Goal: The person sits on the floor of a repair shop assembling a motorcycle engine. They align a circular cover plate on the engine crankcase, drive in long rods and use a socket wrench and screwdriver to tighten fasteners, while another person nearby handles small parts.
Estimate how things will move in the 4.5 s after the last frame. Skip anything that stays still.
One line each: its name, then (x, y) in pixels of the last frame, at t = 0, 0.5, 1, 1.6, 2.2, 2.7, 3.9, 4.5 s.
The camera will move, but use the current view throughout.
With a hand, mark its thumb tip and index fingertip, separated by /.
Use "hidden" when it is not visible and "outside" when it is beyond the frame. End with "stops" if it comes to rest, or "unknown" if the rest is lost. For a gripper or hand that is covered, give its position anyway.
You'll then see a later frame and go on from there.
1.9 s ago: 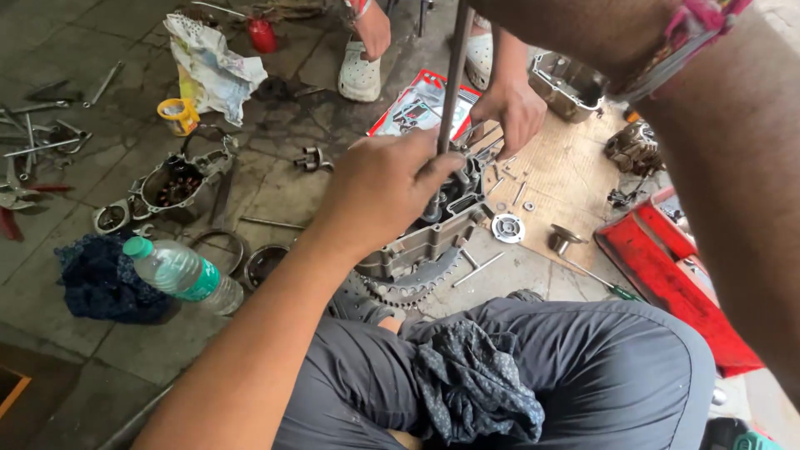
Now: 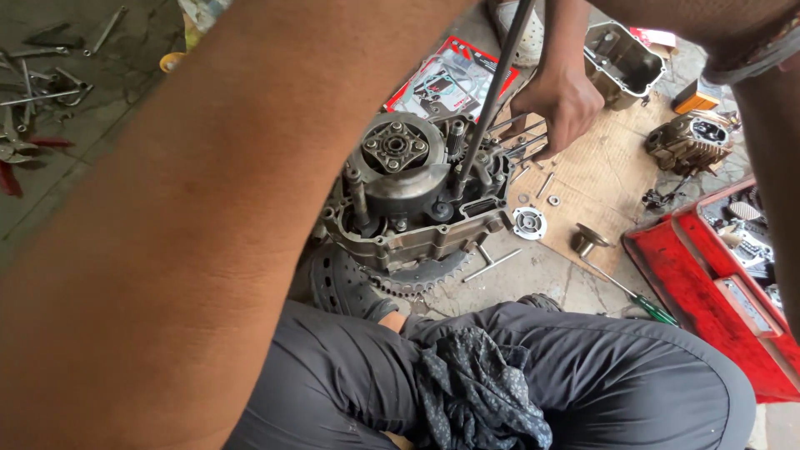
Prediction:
long T-handle socket wrench: (498, 81) (493, 66) (724, 154) (550, 289) stops
round flanged metal rotor plate: (589, 239) (589, 239) (589, 239) (589, 239) (597, 241) hidden (454, 139) (464, 152)

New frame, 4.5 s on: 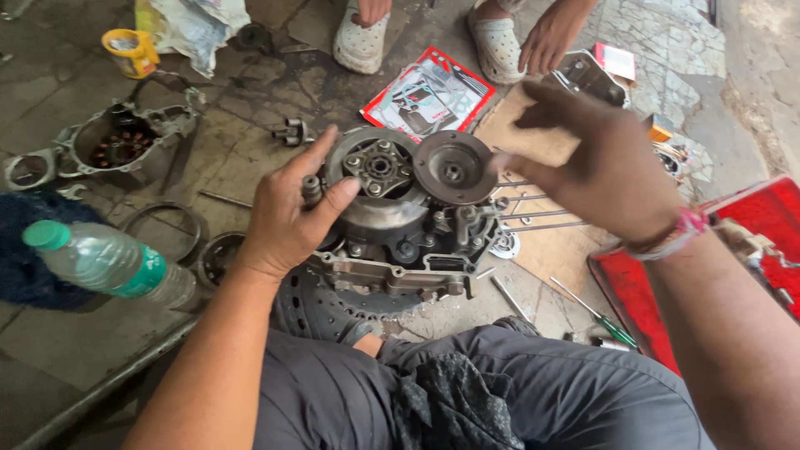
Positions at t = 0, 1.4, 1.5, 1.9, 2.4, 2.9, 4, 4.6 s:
left hand: (352, 188)/(333, 133) (354, 188)/(329, 129) (360, 185)/(319, 116) (408, 210)/(390, 149) (400, 203)/(395, 160) (403, 202)/(390, 157) (404, 213)/(383, 172) outside
right hand: (511, 176)/(536, 94) (554, 270)/(554, 270) (579, 283)/(570, 277) (488, 175)/(484, 163) (474, 182)/(458, 174) (578, 286)/(567, 267) (496, 267)/(499, 256) (506, 283)/(508, 268)

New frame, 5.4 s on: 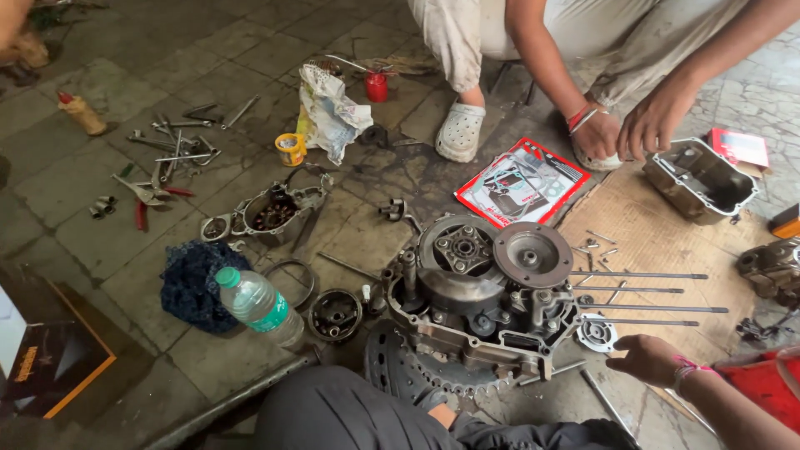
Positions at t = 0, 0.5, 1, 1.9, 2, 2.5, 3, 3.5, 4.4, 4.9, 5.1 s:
engine crankcase with clutch and long studs: (475, 297) (475, 297) (475, 297) (475, 297) (475, 297) (475, 297) (475, 297) (475, 297) (475, 297) (475, 297) (448, 277)
right hand: (610, 363)/(617, 348) (607, 364)/(614, 349) (613, 359)/(604, 323) (598, 355)/(596, 318) (597, 354)/(595, 316) (675, 293)/(711, 277) outside (634, 346)/(639, 333) (670, 297)/(662, 296) (788, 249)/(762, 234) (553, 244)/(545, 221)

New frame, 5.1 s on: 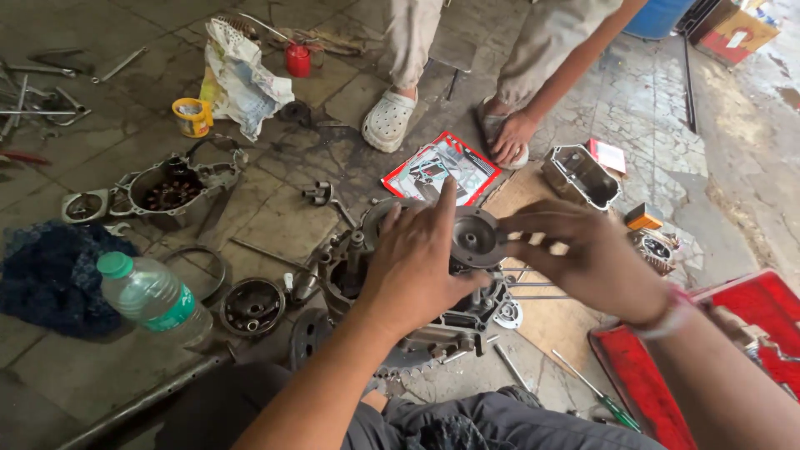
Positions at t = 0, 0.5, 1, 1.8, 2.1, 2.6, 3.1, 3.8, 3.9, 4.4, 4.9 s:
small slotted lock nut: (515, 236) (466, 229) (466, 230) (466, 233) (470, 232) (470, 232) (473, 232) (474, 232) (474, 232) (475, 231) hidden
right hand: (519, 248)/(509, 225) (479, 241)/(458, 223) (472, 243)/(474, 227) (474, 238)/(477, 228) (488, 228)/(490, 224) (512, 223)/(496, 220) (509, 233)/(489, 225) (477, 236)/(475, 220) (472, 232)/(477, 220) (476, 226)/(487, 214) (475, 234)/(475, 216)

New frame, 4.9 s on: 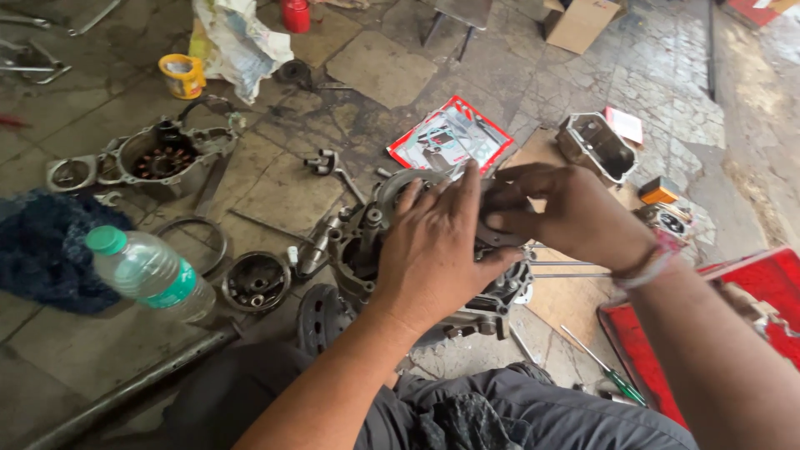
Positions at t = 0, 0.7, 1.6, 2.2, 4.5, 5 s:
left hand: (520, 260)/(471, 157) (519, 258)/(471, 156) (536, 261)/(490, 161) (535, 257)/(491, 163) (314, 219)/(296, 217) (324, 249)/(322, 246)
right hand: (499, 220)/(498, 200) (503, 224)/(497, 199) (517, 232)/(511, 210) (517, 228)/(509, 206) unknown

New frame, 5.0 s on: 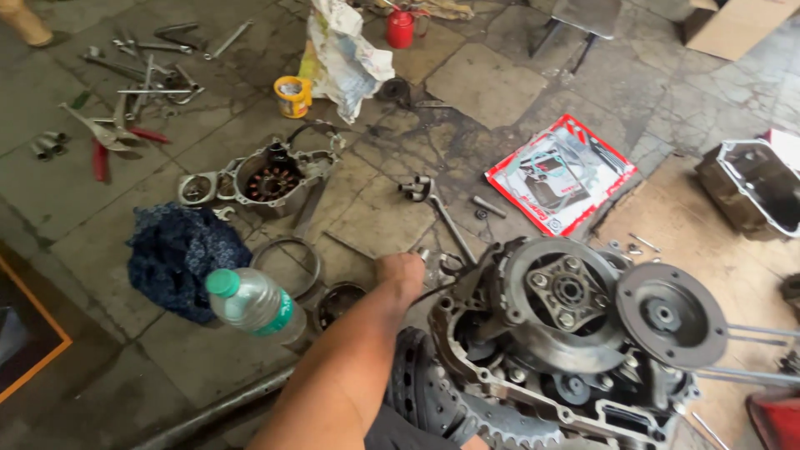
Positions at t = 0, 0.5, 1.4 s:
thick socket tool with crossbar: (418, 262) (421, 207) outside
left hand: (412, 272)/(411, 267) (411, 213)/(393, 205) (329, 441)/(329, 429)

